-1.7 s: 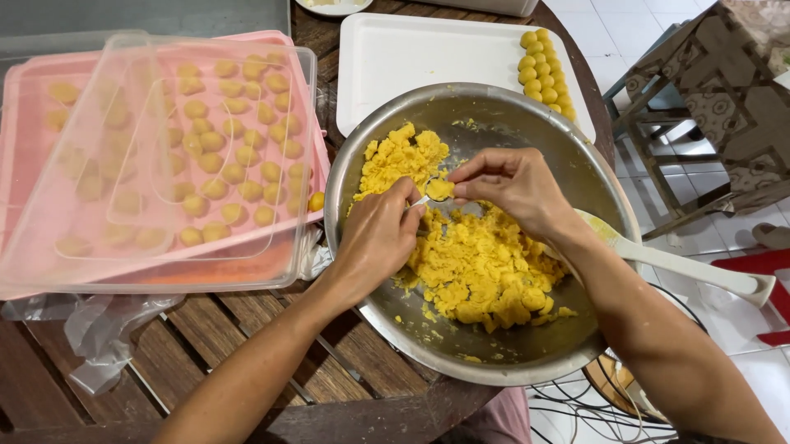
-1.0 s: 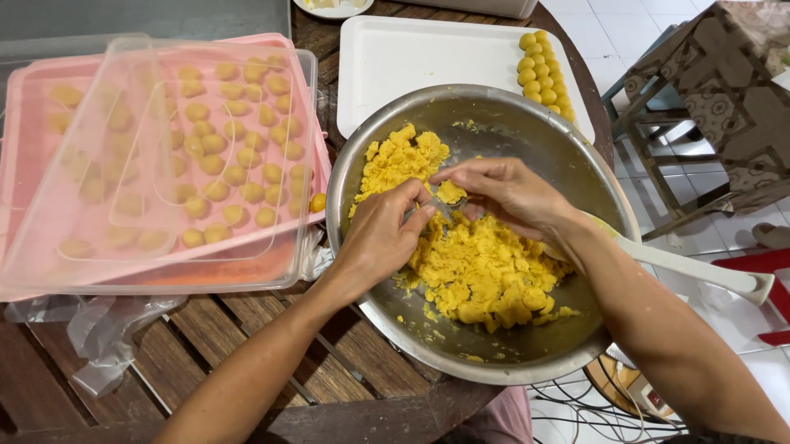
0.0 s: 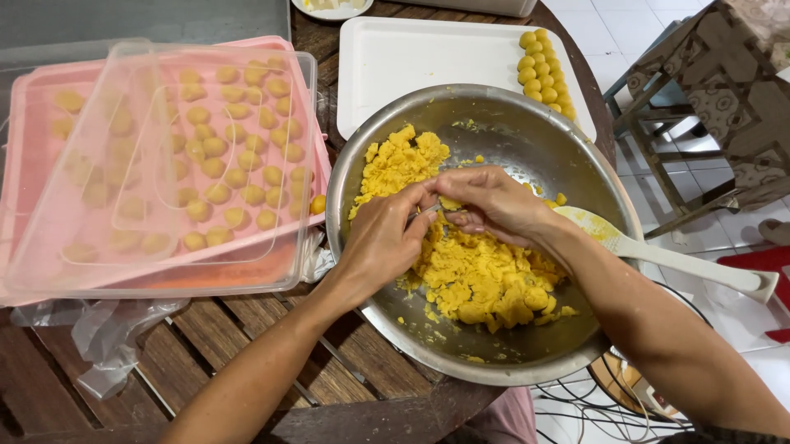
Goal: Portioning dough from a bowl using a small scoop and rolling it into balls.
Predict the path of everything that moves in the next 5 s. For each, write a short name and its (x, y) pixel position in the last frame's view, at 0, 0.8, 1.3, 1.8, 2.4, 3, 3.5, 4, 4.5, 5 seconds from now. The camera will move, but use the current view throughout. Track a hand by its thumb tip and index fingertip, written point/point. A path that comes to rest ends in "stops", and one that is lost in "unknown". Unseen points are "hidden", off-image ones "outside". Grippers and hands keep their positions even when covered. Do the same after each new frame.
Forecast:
metal measuring spoon set: (425, 207) (418, 205) (418, 204) (416, 201) (416, 193) (415, 196) (420, 201) (422, 206) stops
yellow dough ball: (451, 201) (442, 188) (442, 190) (442, 185) (441, 171) (441, 173) (451, 183) (454, 184) stops
left hand: (422, 229)/(435, 224) (418, 213)/(418, 220) (420, 215)/(420, 222) (418, 212)/(421, 221) (426, 195)/(428, 203) (428, 195)/(430, 203) (434, 208)/(440, 213) (432, 223)/(434, 225) (440, 209)/(448, 215) (437, 214)/(447, 219)
right hand: (441, 182)/(417, 184) (476, 221)/(474, 229) (479, 187)/(465, 187) (463, 182)/(452, 161) (465, 173)/(450, 159) (457, 172)/(435, 148) (467, 144)/(426, 158) (432, 180)/(438, 198) (467, 150)/(430, 195) (465, 147)/(437, 203)

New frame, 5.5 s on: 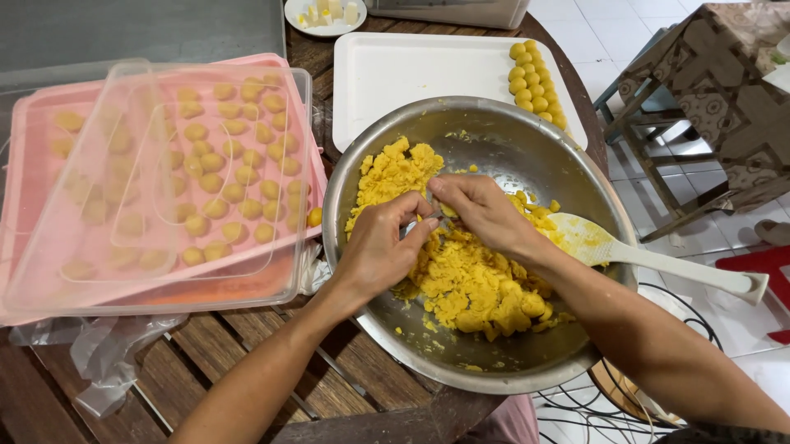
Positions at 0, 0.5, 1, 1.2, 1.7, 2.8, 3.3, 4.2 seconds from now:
yellow dough ball: (448, 208) (448, 203) (447, 197) (446, 197) (445, 197) (436, 200) (437, 196) (442, 197)
right hand: (434, 176)/(433, 216) (432, 186)/(433, 210) (454, 162)/(412, 174) (430, 185)/(407, 176) (459, 222)/(455, 219) (437, 204)/(439, 193) (458, 179)/(452, 178) (459, 181)/(451, 185)

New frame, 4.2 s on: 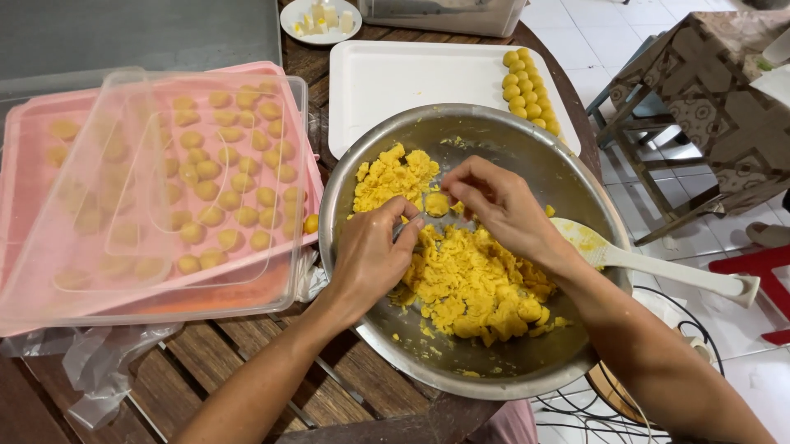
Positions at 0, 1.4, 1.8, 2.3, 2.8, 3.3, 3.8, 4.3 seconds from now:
metal measuring spoon set: (415, 216) (413, 221) (410, 224) (389, 246) (395, 246) (423, 224) (424, 223) (421, 215)
yellow dough ball: (437, 203) (447, 198) (449, 194) (438, 206) (441, 212) (451, 203) (449, 209) hidden
left hand: (413, 232)/(418, 238) (426, 233)/(427, 237) (428, 228)/(421, 212) unknown
right hand: (453, 187)/(446, 191) (431, 192)/(421, 208) (434, 199)/(424, 207) (423, 213)/(416, 224) (436, 192)/(424, 216) (422, 199)/(422, 209) (438, 182)/(431, 216) (435, 192)/(421, 187)

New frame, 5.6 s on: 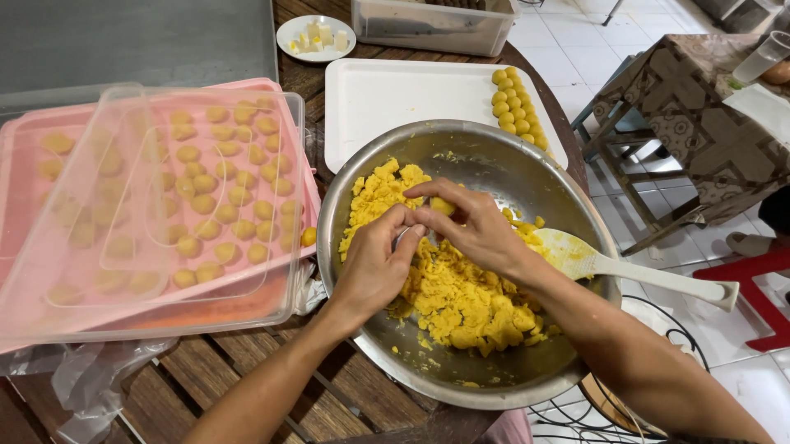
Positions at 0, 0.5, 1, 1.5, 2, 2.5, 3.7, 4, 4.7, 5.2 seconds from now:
metal measuring spoon set: (411, 229) (421, 223) (425, 222) (423, 221) (425, 226) stops
left hand: (419, 230)/(432, 236) (424, 226)/(437, 235) (431, 223)/(446, 231) (418, 222)/(434, 233) (420, 231)/(435, 241) (424, 241)/(436, 253) (419, 242)/(431, 253) (417, 232)/(428, 244) (421, 241)/(429, 251) (419, 241)/(426, 253)
right hand: (415, 215)/(401, 193) (458, 180)/(422, 188) (457, 176)/(422, 201) (452, 188)/(417, 199) (448, 186)/(425, 213) (444, 191)/(413, 207) (433, 231)/(419, 211) (442, 212)/(430, 181) (440, 216)/(426, 208) (440, 217)/(422, 208)

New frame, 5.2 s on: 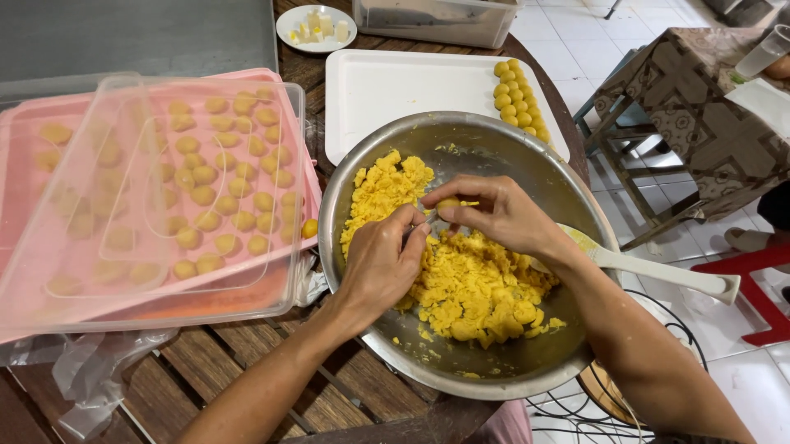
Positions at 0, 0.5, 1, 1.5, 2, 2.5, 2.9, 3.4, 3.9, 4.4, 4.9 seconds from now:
metal measuring spoon set: (425, 222) (427, 225) (424, 221) (427, 223) (426, 224) (425, 226) (422, 226) (434, 262) (409, 282) stops
yellow dough ball: (448, 206) (452, 208) hidden hidden hidden (449, 206) (463, 197) (483, 185) (465, 185) (439, 172) (445, 173)
left hand: (420, 234)/(428, 246) (425, 236)/(429, 249) (420, 234)/(426, 248) (422, 239)/(428, 253) (419, 236)/(428, 243) (417, 238)/(425, 251) (416, 243)/(425, 255) (430, 258)/(429, 264) (296, 235)/(293, 232) (287, 324)/(258, 233) (249, 312)/(240, 225)
right hand: (442, 210)/(423, 201) (444, 217)/(428, 210) (440, 207)/(420, 203) (442, 207)/(420, 206) (440, 217)/(424, 211) (436, 215)/(423, 201) (441, 212)/(428, 206) (465, 193)/(454, 185) (445, 197)/(434, 197) (427, 147)/(423, 179) (412, 163)/(439, 206)

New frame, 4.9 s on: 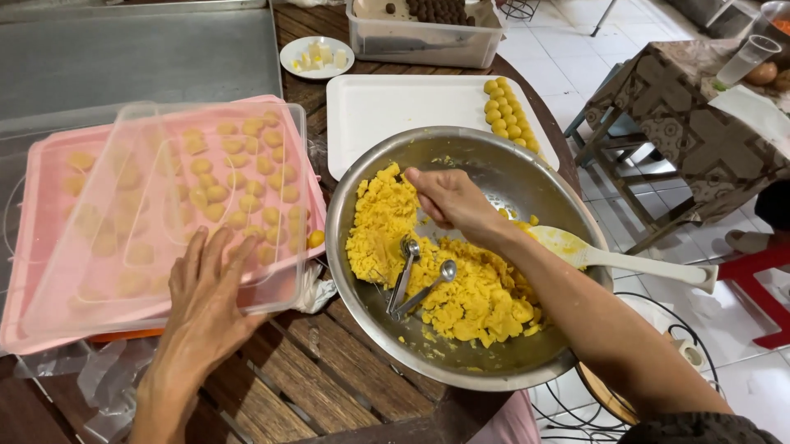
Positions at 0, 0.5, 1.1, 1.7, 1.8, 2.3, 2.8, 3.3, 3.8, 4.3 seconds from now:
yellow dough ball: (441, 180) (447, 180) (418, 196) (423, 207) (419, 199) (400, 178) (341, 165) (286, 154) (236, 143) hidden
clear plastic lid: (170, 218) (169, 204) (164, 197) (158, 192) (158, 189) (152, 180) (139, 183) (130, 187) (128, 183) (128, 175)
left hand: (262, 319)/(254, 235) (230, 282)/(231, 229) (189, 267)/(212, 230) (200, 249)/(187, 229) (184, 248)/(181, 229) (157, 254)/(158, 232) (144, 261)/(134, 237) (116, 271)/(114, 240) (96, 277)/(102, 243) (87, 268)/(85, 238)
right hand: (410, 172)/(436, 210) (442, 144)/(429, 184) (409, 183)/(392, 195) (402, 195)/(393, 209) (396, 210)/(386, 206) (400, 180)/(417, 213) (393, 143)/(400, 173) (273, 129)/(305, 172) (231, 161)/(225, 144) (218, 138)/(203, 133)

